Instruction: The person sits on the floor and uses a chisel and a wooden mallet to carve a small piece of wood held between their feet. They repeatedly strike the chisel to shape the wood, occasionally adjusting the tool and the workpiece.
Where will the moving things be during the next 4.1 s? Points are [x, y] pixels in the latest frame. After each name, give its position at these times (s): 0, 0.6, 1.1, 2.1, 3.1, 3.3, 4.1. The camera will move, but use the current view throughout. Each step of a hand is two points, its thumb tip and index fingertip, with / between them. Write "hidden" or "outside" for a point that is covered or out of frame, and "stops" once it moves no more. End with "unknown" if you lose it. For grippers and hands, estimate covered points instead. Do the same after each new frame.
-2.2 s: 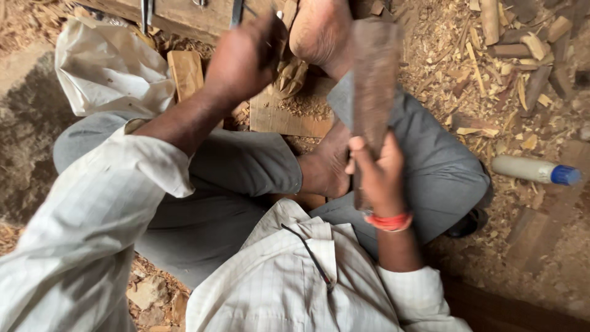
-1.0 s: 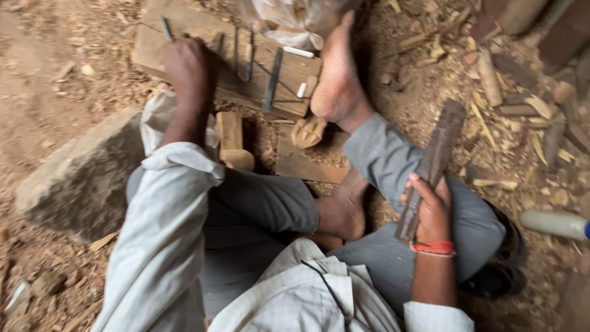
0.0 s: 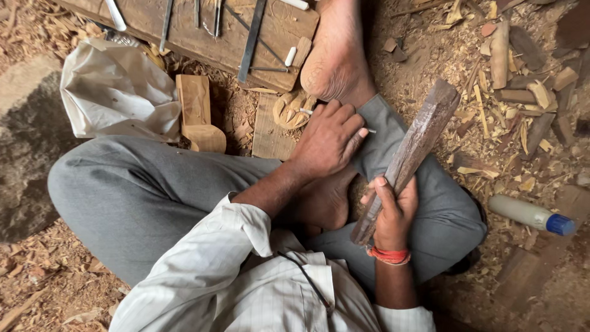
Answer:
dark wooden mallet bar: [407, 160] [402, 161] [399, 162] [393, 156] [375, 114] [374, 115] [431, 165]
thin dark steel chisel: [339, 122] [333, 121] [334, 118] [333, 114] [324, 99] [306, 99] [250, 100]
left hand: [366, 137]/[359, 128] [363, 128]/[354, 130] [361, 124]/[353, 126] [358, 111]/[351, 115] [334, 80]/[336, 90] [302, 80]/[312, 78] [254, 98]/[242, 94]
right hand: [381, 178]/[389, 167] [382, 184]/[384, 160] [372, 180]/[375, 160] [365, 176]/[372, 155] [363, 159]/[368, 138] [373, 155]/[375, 147] [395, 224]/[399, 181]

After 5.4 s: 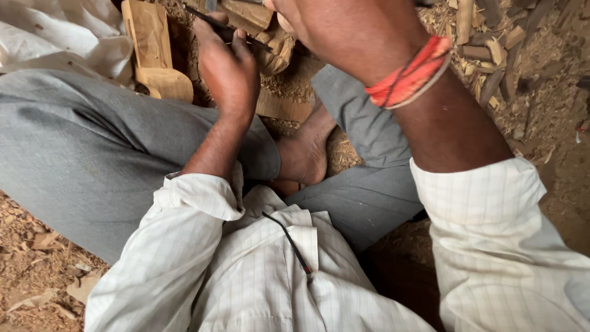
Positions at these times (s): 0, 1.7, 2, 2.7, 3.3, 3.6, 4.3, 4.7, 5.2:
dark wooden mallet bar: hidden hidden [359, 44] [414, 131] [390, 169] [396, 181] [378, 176] [359, 165] [365, 137]
thin dark steel chisel: [226, 30] hidden hidden [251, 37] [169, 91] [175, 81] [204, 95] [254, 67] [309, 37]
left hand: [238, 37]/[207, 19] [260, 27]/[255, 22] [272, 23]/[266, 20] [260, 64]/[257, 46] [176, 90]/[169, 74] [178, 85]/[172, 69] [200, 94]/[192, 76] [260, 112]/[255, 95] [294, 52]/[293, 42]

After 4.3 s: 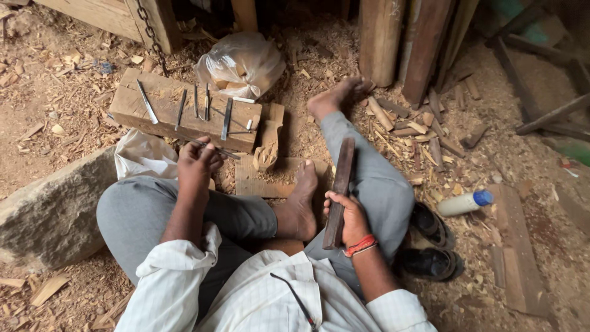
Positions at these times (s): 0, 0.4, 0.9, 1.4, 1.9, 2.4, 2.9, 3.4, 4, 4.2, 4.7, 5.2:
dark wooden mallet bar: [339, 192] [327, 191] [315, 160] [303, 94] [285, 94] [296, 86] [291, 94] [326, 182] [324, 183] [318, 171] [339, 188] [332, 152]
thin dark steel chisel: [214, 148] [241, 133] [272, 117] [268, 110] [266, 110] [266, 105] [263, 113] [244, 128] [247, 129] [248, 130] [227, 127] [235, 137]
left hand: [211, 145]/[208, 140] [243, 149]/[240, 140] [265, 126]/[264, 122] [260, 123]/[260, 118] [259, 120]/[260, 114] [264, 127]/[260, 116] [261, 128]/[258, 120] [249, 132]/[243, 128] [254, 138]/[248, 132] [252, 136]/[244, 127] [226, 126]/[223, 123] [242, 140]/[233, 138]
right hand: [334, 195]/[332, 193] [320, 192]/[319, 193] [311, 167]/[310, 166] [297, 106]/[303, 101] [298, 114]/[303, 82] [298, 108]/[298, 75] [302, 115]/[306, 85] [322, 187]/[322, 188] [316, 192]/[319, 182] [312, 186]/[317, 169] [329, 197]/[333, 183] [321, 173]/[331, 149]

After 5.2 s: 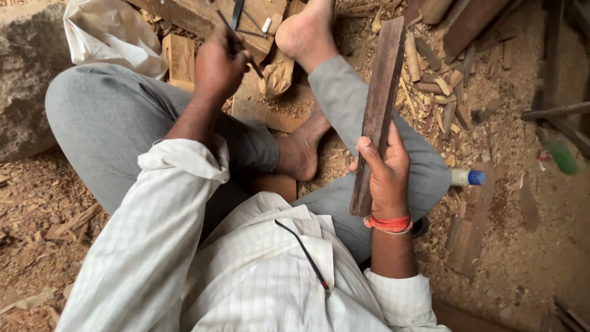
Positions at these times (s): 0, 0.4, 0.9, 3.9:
dark wooden mallet bar: [378, 115] [343, 59] [323, 5] [327, 40]
thin dark steel chisel: [239, 43] [256, 44] [261, 47] [263, 54]
left hand: [247, 51]/[236, 43] [260, 44]/[248, 33] [262, 41]/[254, 34] [260, 54]/[256, 44]
right hand: [361, 138]/[374, 109] [332, 76]/[352, 41] [306, 16]/[332, 8] [318, 51]/[347, 48]

